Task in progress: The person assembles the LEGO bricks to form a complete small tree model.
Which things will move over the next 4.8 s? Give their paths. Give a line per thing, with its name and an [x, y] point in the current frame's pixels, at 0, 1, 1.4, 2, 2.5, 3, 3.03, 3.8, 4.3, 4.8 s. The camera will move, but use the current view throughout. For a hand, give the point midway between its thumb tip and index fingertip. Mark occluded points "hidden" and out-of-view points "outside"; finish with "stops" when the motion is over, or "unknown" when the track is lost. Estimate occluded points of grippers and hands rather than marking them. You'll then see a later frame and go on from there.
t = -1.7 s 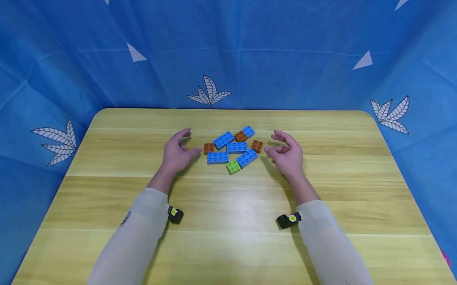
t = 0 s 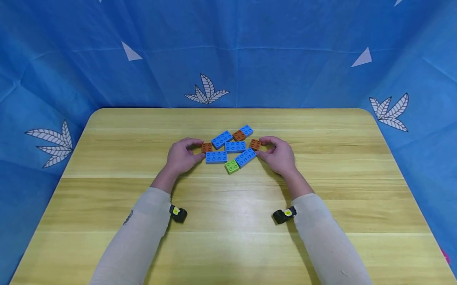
small orange square brick: [207, 147] [204, 145] [205, 142] [216, 143] [227, 147] [236, 151] [237, 152] [245, 159] stops
small orange square brick: [255, 145] [263, 150] [261, 160] [253, 164] [249, 161] [247, 163] [247, 163] [247, 167] stops
left hand: [206, 148] [203, 146] [204, 144] [216, 144] [226, 147] [235, 153] [236, 153] [244, 159] stops
right hand: [260, 146] [267, 152] [265, 160] [258, 165] [253, 162] stops

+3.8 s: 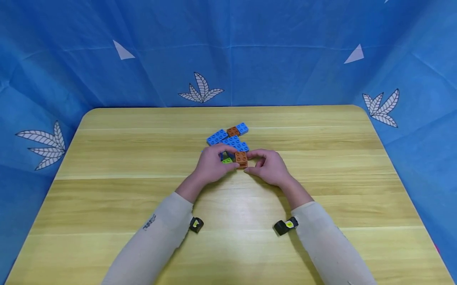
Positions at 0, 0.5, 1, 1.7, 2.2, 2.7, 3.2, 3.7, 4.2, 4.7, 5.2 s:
left hand: [240, 157] [240, 159] [241, 160] [241, 161] [242, 161] [242, 161] [241, 162] [239, 158] [231, 141] [229, 127] [231, 127]

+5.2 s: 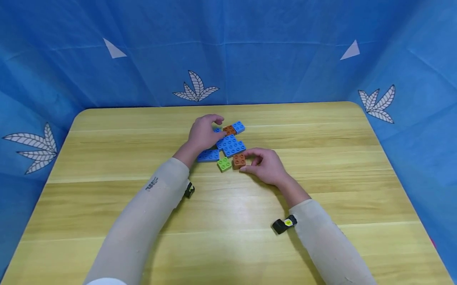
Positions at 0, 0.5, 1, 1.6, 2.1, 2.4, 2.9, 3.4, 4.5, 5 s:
small orange square brick: [229, 131] [229, 131] [229, 129] [229, 129] [226, 125] [224, 125] [228, 127] [233, 137] [239, 155] [240, 157]
left hand: [227, 126] [228, 128] [230, 127] [230, 127] [228, 124] [226, 124] [228, 127] [234, 137] [240, 156] [241, 157]

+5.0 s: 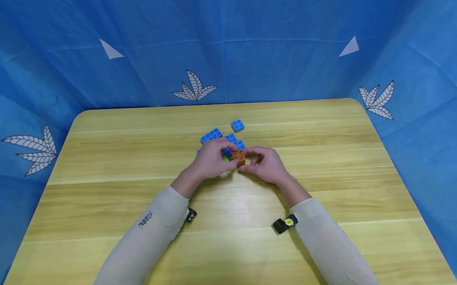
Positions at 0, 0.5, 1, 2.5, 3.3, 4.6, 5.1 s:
left hand: [240, 156] [239, 157] [240, 157] [242, 158] [227, 153] [205, 155] [206, 153]

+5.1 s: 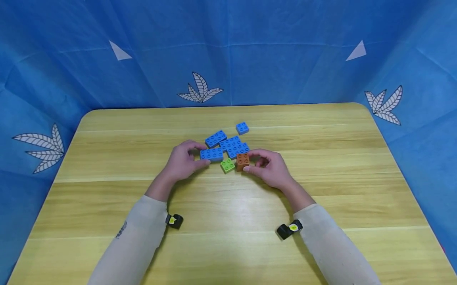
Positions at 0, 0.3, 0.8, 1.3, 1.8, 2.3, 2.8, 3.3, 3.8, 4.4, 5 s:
long blue brick: [211, 155] [219, 153] [228, 154] [232, 154] stops
left hand: [211, 154] [218, 153] [225, 155] [229, 157] stops

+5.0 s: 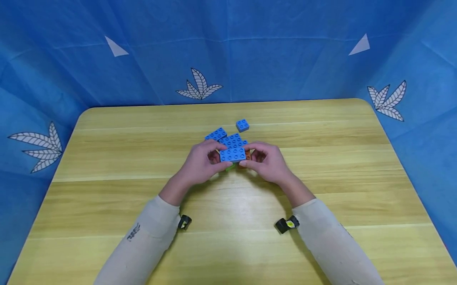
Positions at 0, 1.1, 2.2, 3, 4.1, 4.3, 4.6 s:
long blue brick: [243, 143] [243, 143] [243, 145] [256, 142] [257, 151] stops
right hand: [242, 156] [254, 141] [249, 146] [264, 142] [265, 152] [264, 153] [261, 154]

